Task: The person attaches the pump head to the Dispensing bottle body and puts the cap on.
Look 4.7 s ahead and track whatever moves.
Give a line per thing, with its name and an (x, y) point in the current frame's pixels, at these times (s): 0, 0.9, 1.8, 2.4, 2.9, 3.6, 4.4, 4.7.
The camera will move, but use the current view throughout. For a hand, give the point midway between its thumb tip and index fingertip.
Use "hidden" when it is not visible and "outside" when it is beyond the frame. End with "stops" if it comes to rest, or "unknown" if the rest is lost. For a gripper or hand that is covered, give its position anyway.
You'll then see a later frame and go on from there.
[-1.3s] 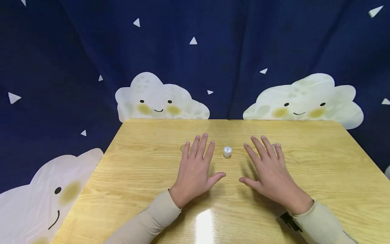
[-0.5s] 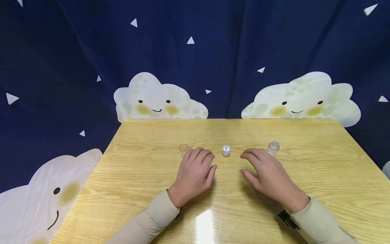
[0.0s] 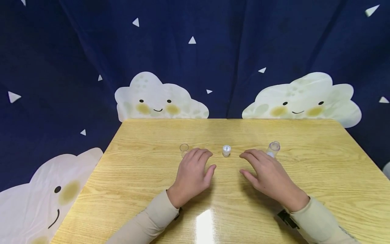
right hand: (243, 163) (244, 163) (274, 149) (284, 142) (279, 143) (274, 145) (272, 147) (271, 148)

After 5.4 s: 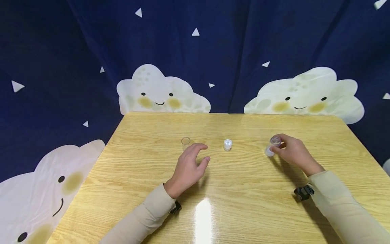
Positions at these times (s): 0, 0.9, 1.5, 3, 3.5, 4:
clear dispensing bottle body: (273, 146) (268, 143) (265, 142) (257, 146) (253, 152) (251, 153)
right hand: (272, 144) (265, 138) (262, 138) (251, 143) (247, 149) (245, 151)

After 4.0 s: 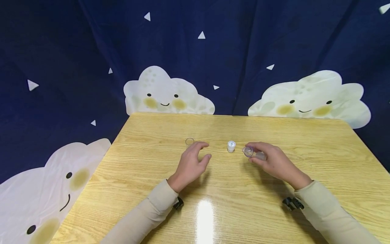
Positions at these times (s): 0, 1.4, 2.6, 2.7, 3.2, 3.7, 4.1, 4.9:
white pump head: (232, 146) (232, 146) (232, 145) (231, 145) (231, 145) (231, 146) (231, 145) (227, 140)
left hand: (211, 149) (226, 140) (235, 145) (235, 145) (234, 145) (234, 146) (235, 145) (231, 139)

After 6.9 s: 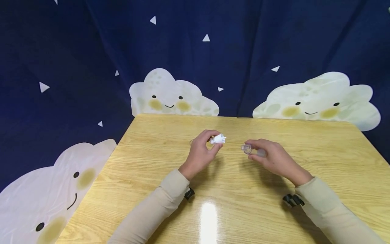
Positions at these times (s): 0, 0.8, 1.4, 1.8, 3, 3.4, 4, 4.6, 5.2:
clear dispensing bottle body: (254, 151) (252, 152) (250, 152) (247, 152) (246, 152) (247, 152) (245, 153) (242, 153) (241, 152)
white pump head: (218, 140) (228, 148) (231, 149) (230, 149) (231, 149) (232, 148) (230, 149) (228, 149) (227, 149)
left hand: (223, 140) (233, 149) (236, 150) (235, 150) (237, 149) (234, 143) (232, 148) (229, 147) (228, 147)
right hand: (248, 149) (247, 150) (245, 151) (243, 151) (241, 151) (242, 151) (240, 152) (238, 152) (237, 152)

